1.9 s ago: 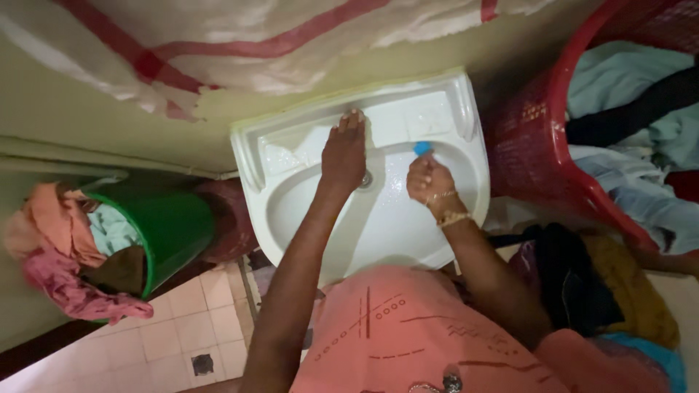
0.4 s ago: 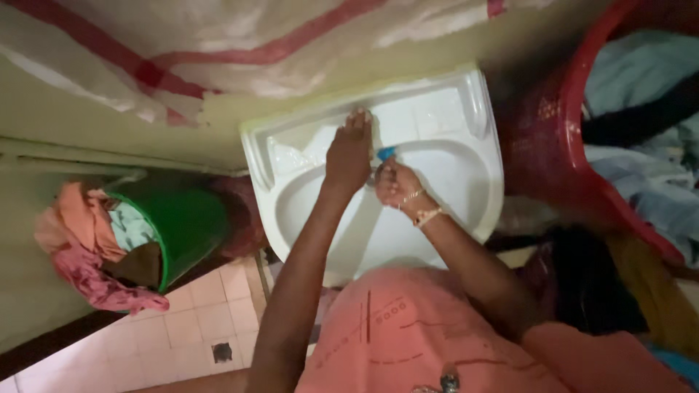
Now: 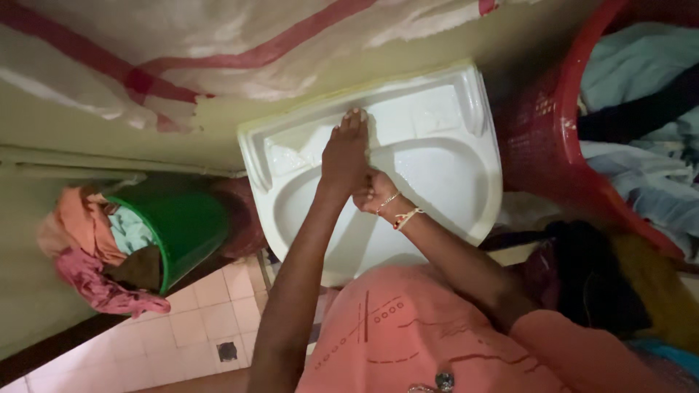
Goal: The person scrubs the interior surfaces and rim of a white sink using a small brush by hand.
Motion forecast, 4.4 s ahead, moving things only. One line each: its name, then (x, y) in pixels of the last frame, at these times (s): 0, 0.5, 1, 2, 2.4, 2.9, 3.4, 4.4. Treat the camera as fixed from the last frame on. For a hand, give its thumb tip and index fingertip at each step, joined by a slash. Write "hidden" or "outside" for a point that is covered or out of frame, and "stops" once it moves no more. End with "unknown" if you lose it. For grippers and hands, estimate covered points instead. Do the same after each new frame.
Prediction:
small blue scrub brush: (384, 155) (385, 154) (410, 153) (451, 114) (414, 110) (423, 105) (411, 103) (451, 95)
left hand: (364, 165)/(361, 117) (356, 152)/(360, 120) (358, 151)/(360, 118) (355, 146)/(358, 115) (353, 150)/(358, 115) stops
right hand: (362, 163)/(370, 175) (385, 156)/(393, 167) (417, 153)/(423, 167) (450, 129)/(454, 135) (426, 126)/(426, 130) (427, 116)/(431, 120) (410, 119)/(415, 125) (448, 108)/(451, 123)

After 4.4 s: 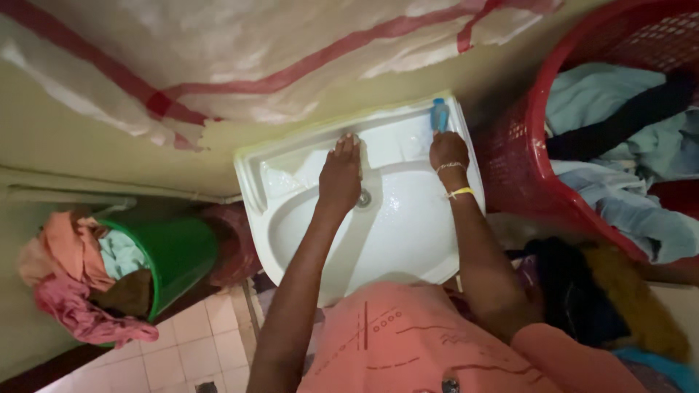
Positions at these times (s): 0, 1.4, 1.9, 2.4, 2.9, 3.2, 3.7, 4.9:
small blue scrub brush: (439, 119) (372, 154) (441, 136) (419, 134) (413, 176) (380, 174) (437, 164) (360, 190)
left hand: (353, 173)/(354, 142) (354, 171)/(357, 140) (356, 176)/(356, 144) (354, 172)/(355, 141) (351, 175)/(352, 141) (351, 174)/(354, 143) (351, 175)/(353, 142) (337, 186)/(336, 160)
right hand: (436, 131)/(439, 145) (393, 171)/(392, 172) (445, 152)/(446, 156) (426, 151)/(427, 154) (416, 184)/(415, 195) (382, 183)/(387, 193) (437, 170)/(447, 182) (362, 191)/(363, 201)

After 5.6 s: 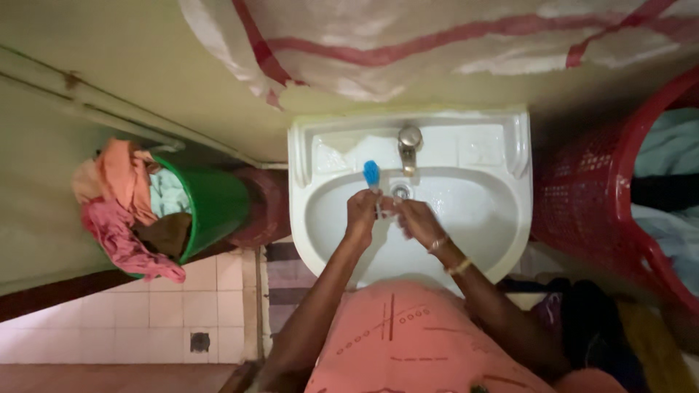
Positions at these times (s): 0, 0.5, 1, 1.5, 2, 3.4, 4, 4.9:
small blue scrub brush: (372, 177) (393, 132) (399, 126) (397, 129) (325, 141) (321, 136) (319, 147) (313, 166)
left hand: (378, 192)/(383, 197) (389, 137)/(384, 149) (394, 135)/(387, 146) (394, 137)/(393, 150) (331, 145)/(330, 151) (324, 147)/(322, 159) (332, 160)/(333, 161) (308, 163)/(316, 176)
right hand: (405, 195)/(400, 208) (407, 151)/(414, 131) (412, 160)/(414, 128) (405, 171)/(411, 128) (403, 175)/(410, 127) (400, 178)/(409, 127) (402, 179)/(410, 127) (401, 174)/(408, 127)

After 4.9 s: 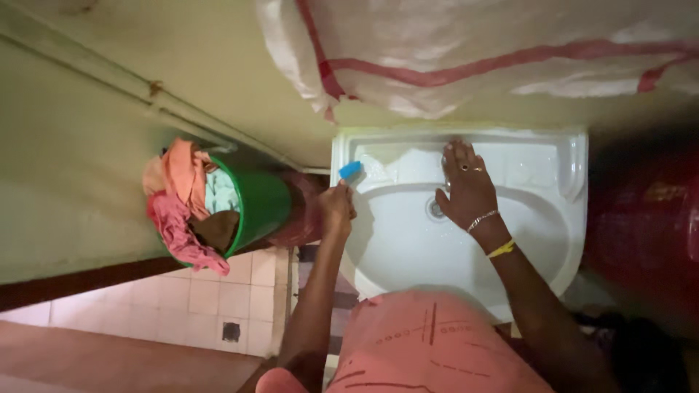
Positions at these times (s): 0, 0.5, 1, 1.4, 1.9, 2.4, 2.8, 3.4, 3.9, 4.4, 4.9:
small blue scrub brush: (348, 172) (345, 158) (344, 141) (345, 151) (336, 147) (386, 146) (392, 148) (430, 141) (376, 155) (392, 146) (436, 146)
left hand: (344, 169)/(350, 183) (339, 180)/(337, 172) (339, 167)/(338, 169) (336, 179)/(336, 179) (326, 167)/(326, 167) (368, 165)/(368, 159) (374, 167)/(375, 162) (419, 149)/(419, 143) (370, 169)/(371, 175) (391, 154)/(391, 163) (431, 146)/(427, 161)
right hand: (437, 189)/(449, 142) (438, 188)/(452, 141) (440, 192)/(453, 142) (439, 192)/(455, 141) (438, 195)/(452, 146) (437, 196)/(452, 147) (437, 196)/(451, 147) (450, 192)/(455, 157) stops

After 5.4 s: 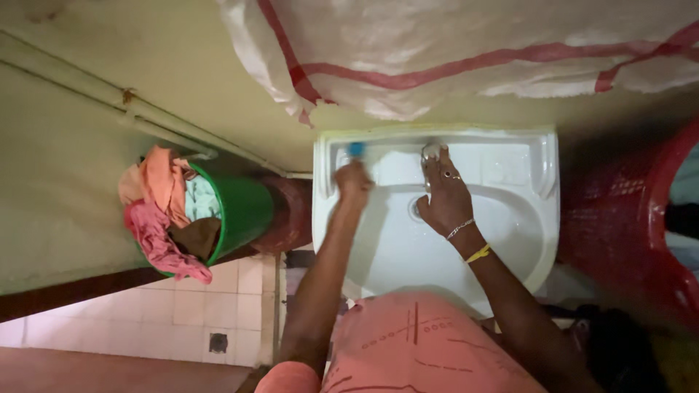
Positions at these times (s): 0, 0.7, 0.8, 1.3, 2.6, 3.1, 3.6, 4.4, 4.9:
small blue scrub brush: (356, 152) (341, 159) (344, 163) (360, 169) (354, 159) (364, 151) (416, 192) (340, 155) (385, 149)
left hand: (367, 164)/(370, 167) (337, 181)/(333, 169) (342, 178)/(338, 171) (355, 185)/(354, 171) (351, 179)/(345, 166) (359, 177)/(360, 158) (405, 206)/(406, 188) (346, 178)/(344, 168) (374, 166)/(378, 156)

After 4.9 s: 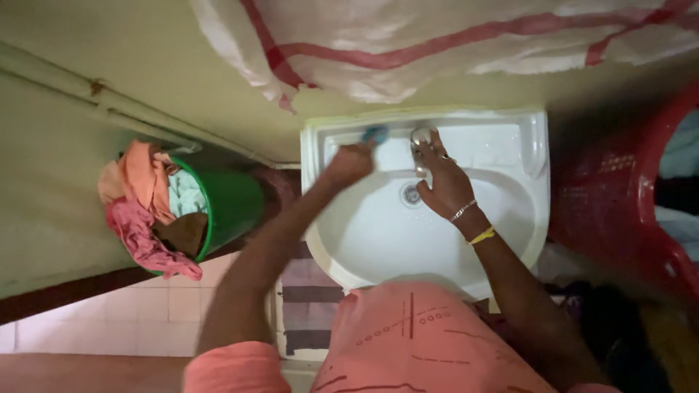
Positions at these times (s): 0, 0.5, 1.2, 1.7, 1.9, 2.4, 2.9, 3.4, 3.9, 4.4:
small blue scrub brush: (374, 136) (403, 135) (342, 165) (380, 154) (326, 150) (388, 135) (397, 151) (325, 144) (373, 142) (376, 152)
left hand: (363, 155)/(366, 144) (389, 151)/(398, 138) (342, 187)/(339, 177) (367, 180)/(369, 158) (329, 174)/(327, 153) (382, 165)/(381, 142) (384, 172)/(384, 154) (327, 172)/(324, 159) (361, 165)/(361, 146) (361, 173)/(363, 151)

